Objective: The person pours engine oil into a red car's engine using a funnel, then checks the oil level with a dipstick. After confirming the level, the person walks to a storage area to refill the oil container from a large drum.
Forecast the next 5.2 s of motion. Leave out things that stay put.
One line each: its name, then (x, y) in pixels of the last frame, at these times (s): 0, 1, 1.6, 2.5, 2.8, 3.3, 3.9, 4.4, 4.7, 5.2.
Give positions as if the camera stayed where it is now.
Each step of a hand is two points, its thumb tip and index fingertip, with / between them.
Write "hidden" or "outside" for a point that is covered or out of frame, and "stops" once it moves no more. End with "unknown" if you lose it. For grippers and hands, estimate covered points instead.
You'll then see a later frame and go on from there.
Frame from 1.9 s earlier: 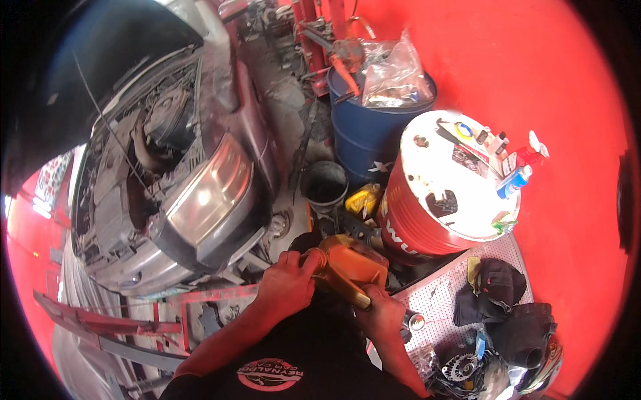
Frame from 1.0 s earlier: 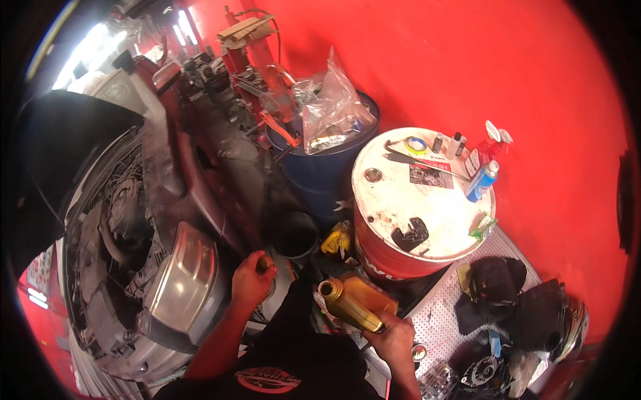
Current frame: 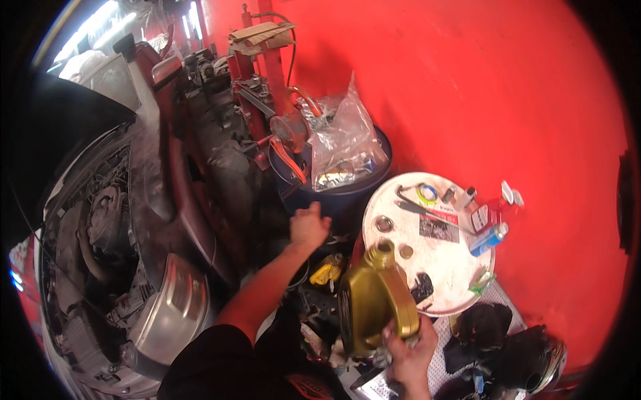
gold plastic oil jug: (378, 298) (340, 152) (341, 152) (354, 161) (337, 162) (352, 149) (329, 157) (317, 147) (333, 134) (320, 135)
red rotary drum pump with crank: (288, 152) (280, 121) (282, 124) (286, 131) (282, 125) (296, 153) (279, 118) (298, 145) (302, 152) (319, 163)
left hand: (330, 218)/(320, 205) (263, 110)/(260, 125) (249, 102)/(254, 111) (244, 109)/(246, 116) (247, 95)/(247, 102) (292, 189)/(293, 196) (282, 123)/(274, 100) (291, 131)/(305, 135) (291, 143)/(304, 143) (328, 164)/(334, 167)
right hand: (386, 330)/(396, 319) (365, 154)/(365, 145) (375, 135)/(377, 127) (375, 112)/(374, 104) (357, 111)/(353, 104) (373, 101)/(366, 96) (353, 109)/(345, 102) (347, 105)/(313, 95) (352, 91)/(321, 89) (341, 91)/(316, 88)

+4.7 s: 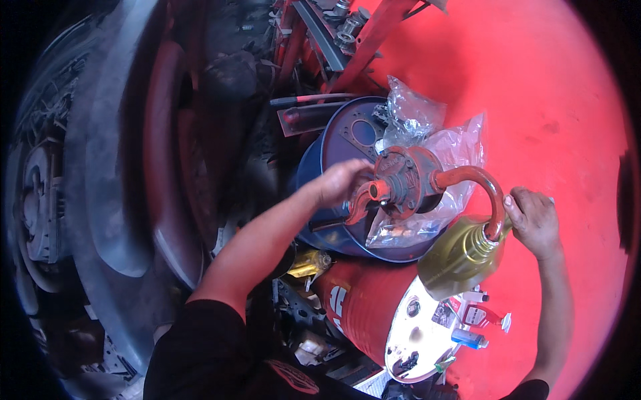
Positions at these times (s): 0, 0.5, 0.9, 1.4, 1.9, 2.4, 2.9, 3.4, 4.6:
gold plastic oil jug: (461, 257) (451, 253) (452, 254) (455, 256) (456, 257) (460, 261) (443, 254) (437, 258) (424, 248)
red rotary drum pump with crank: (379, 192) (375, 189) (371, 189) (372, 186) (371, 189) (372, 189) (365, 176) (416, 174) (373, 172)
left hand: (366, 163)/(379, 167) (383, 194)/(386, 196) (382, 198)/(386, 201) (386, 193)/(393, 195) (382, 201)/(390, 202) (371, 190)/(370, 183) (310, 186)/(312, 194) (417, 106)/(397, 114) (315, 165)/(309, 167)
right hand: (511, 207)/(502, 195) (507, 203)/(500, 192) (508, 204)/(499, 191) (507, 206)/(498, 193) (504, 213)/(497, 187) (507, 216)/(490, 197) (504, 205)/(495, 185) (504, 221)/(508, 198) (490, 222)/(495, 213)

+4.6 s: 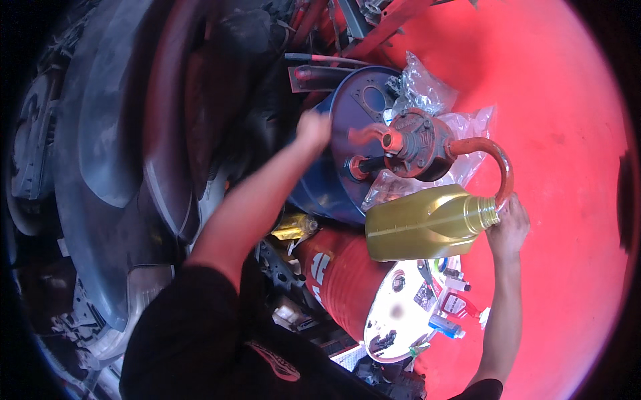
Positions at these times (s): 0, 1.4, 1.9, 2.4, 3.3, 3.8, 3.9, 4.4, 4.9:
gold plastic oil jug: (426, 223) (433, 232) stops
red rotary drum pump with crank: (386, 140) (395, 176) (415, 128) (394, 155) (390, 165) (395, 137) (406, 126) (392, 170) (414, 125)
left hand: (330, 121)/(323, 123) (360, 230)/(351, 233) (417, 52)/(407, 53) (332, 149)/(326, 157) (337, 192)/(328, 197) (342, 92)/(336, 99) (369, 55)/(363, 62) (339, 207)/(330, 212) (402, 46)/(392, 50)
right hand: (492, 210)/(499, 202) (498, 217)/(502, 208) (497, 216)/(502, 207) (497, 216)/(501, 209) (498, 218)/(501, 211) (498, 215)/(501, 213) (498, 214)/(501, 211) (494, 227)/(498, 219) (494, 224)/(500, 217)

